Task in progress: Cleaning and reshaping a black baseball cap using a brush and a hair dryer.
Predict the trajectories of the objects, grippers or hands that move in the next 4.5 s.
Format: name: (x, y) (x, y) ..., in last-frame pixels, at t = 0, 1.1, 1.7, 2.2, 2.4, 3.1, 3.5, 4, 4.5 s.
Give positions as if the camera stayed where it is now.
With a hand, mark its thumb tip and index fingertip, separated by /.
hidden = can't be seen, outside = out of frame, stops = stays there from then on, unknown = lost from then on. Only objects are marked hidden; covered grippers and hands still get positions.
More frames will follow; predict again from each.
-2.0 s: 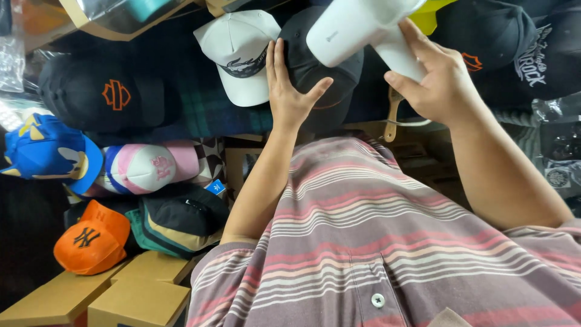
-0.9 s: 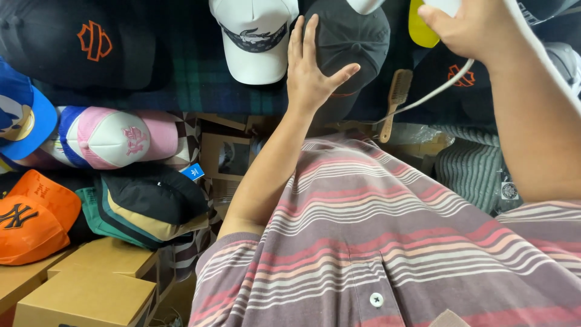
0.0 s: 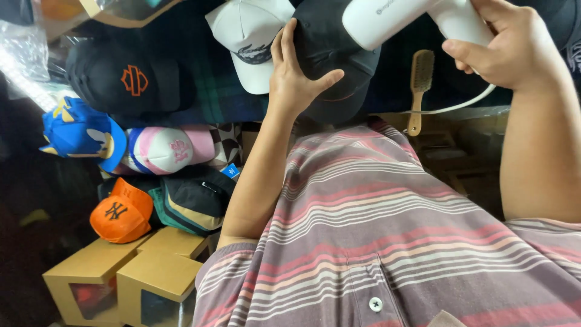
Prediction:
white handheld hair dryer: (413, 13) outside (442, 61) (423, 11) (440, 44) outside (432, 45) (441, 36) (413, 95)
black baseball cap with orange logo: (336, 60) (339, 57) (342, 53) (342, 53) (342, 50) (341, 53) (341, 52) (339, 57) (331, 58)
left hand: (340, 73)/(292, 21) (342, 74)/(292, 13) (344, 72)/(297, 10) (342, 72)/(296, 10) (344, 71)/(297, 9) (341, 72)/(295, 9) (344, 72)/(295, 10) (341, 73)/(295, 11) (311, 77)/(281, 44)
right hand: (452, 41)/(454, 26) (423, 16)/(439, 26) (432, 112)/(448, 76) (443, 48)/(448, 17) (436, 93)/(442, 60) (437, 20)/(441, 11) (433, 90)/(435, 63) (430, 97)/(458, 50) (399, 133)/(416, 111)

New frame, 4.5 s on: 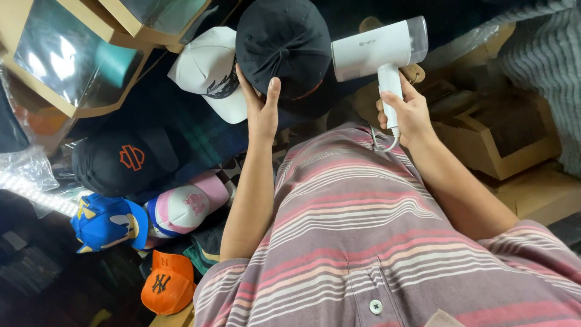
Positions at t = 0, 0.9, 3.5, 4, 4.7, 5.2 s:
white handheld hair dryer: (379, 51) (345, 65) (216, 68) (226, 31) outside outside
black baseball cap with orange logo: (284, 53) (277, 76) (295, 49) (300, 51) (298, 45) (296, 45)
left hand: (272, 77)/(236, 64) (273, 94)/(238, 67) (301, 105)/(289, 91) (302, 108)/(288, 95) stops
right hand: (383, 92)/(391, 65) (351, 113)/(370, 77) (229, 45)/(200, 36) outside outside outside

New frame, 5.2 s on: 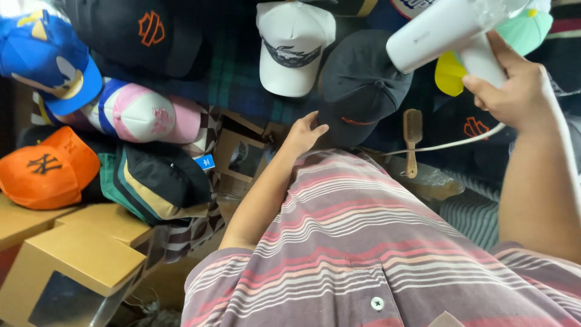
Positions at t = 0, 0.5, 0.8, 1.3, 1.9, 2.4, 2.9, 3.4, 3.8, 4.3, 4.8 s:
white handheld hair dryer: (449, 27) (464, 81) (447, 102) (416, 124) (402, 126) (395, 133) (380, 147) (319, 137) (304, 137) (337, 160) (397, 156)
black baseball cap with orange logo: (361, 85) (359, 84) (356, 84) (350, 81) (347, 80) (363, 83) (364, 77) (371, 86) (366, 88) (358, 81) (359, 85)
left hand: (326, 126)/(318, 112) (326, 113)/(319, 106) (332, 111)/(329, 108) (327, 110)/(324, 105) (320, 108)/(320, 104) (323, 88)/(337, 105) (324, 95)/(337, 108) (328, 97)/(340, 109) (336, 107)/(343, 120) (313, 102)/(321, 115) (317, 103)/(321, 120)
right hand: (468, 80)/(489, 35) (459, 127)/(464, 108) (425, 139)/(424, 140) (410, 148)/(415, 153) (396, 154)/(402, 153) (375, 158)/(384, 155) (357, 172)/(372, 168) (318, 170)/(334, 152) (315, 161)/(322, 153) (329, 175)/(337, 174) (366, 163)/(366, 163)

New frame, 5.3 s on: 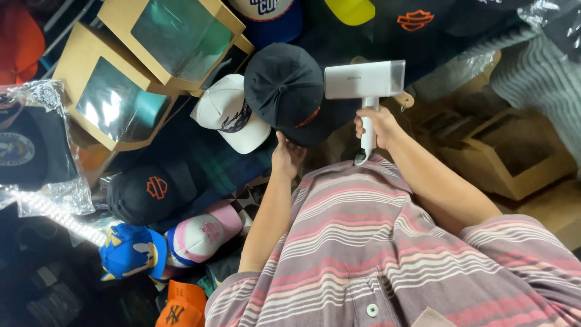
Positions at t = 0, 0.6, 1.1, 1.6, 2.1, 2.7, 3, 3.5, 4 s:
white handheld hair dryer: (365, 82) (355, 56) (341, 32) (297, 22) (253, 49) (243, 54) (241, 116) (233, 142) (238, 145)
black baseball cap with orange logo: (287, 91) (283, 93) (282, 97) (290, 91) (295, 101) (305, 106) (295, 94) (283, 98) (283, 106)
left hand: (278, 130)/(292, 132) (277, 129)/(289, 125) (282, 129)/(278, 134) (311, 92)/(258, 89) (312, 90)/(257, 90) (295, 96)/(256, 92) (269, 115)/(261, 121) (258, 147)/(256, 153) (259, 158)/(256, 156)
right hand: (357, 112)/(359, 111) (360, 90)/(359, 88) (356, 65)/(354, 62) (319, 52)/(318, 54) (286, 65)/(283, 54) (277, 88)/(274, 68) (281, 131)/(279, 120) (258, 82)/(248, 78) (262, 81)/(253, 78)

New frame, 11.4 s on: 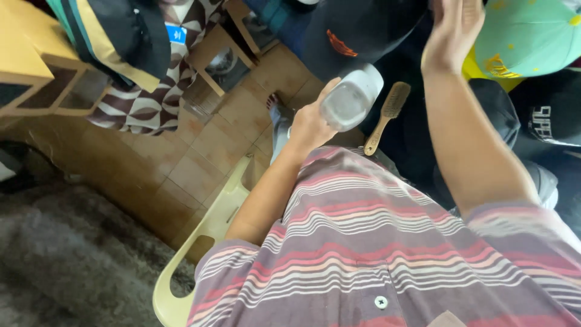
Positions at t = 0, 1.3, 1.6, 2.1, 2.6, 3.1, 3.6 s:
white handheld hair dryer: (351, 98) (412, 76) (429, 67) (428, 73) (428, 73) (425, 59) (434, 48)
black baseball cap with orange logo: (363, 27) outside outside outside (371, 1) stops
wooden brush: (387, 116) hidden hidden (371, 121) (380, 111) (385, 108) (385, 108)
left hand: (338, 117)/(335, 82) outside outside outside outside outside outside
right hand: (452, 11)/(439, 11) (386, 86)/(399, 86) (407, 70)/(414, 77) (398, 98)/(405, 99) (367, 116)/(388, 106) (410, 97)/(438, 90) (484, 132)/(503, 124)

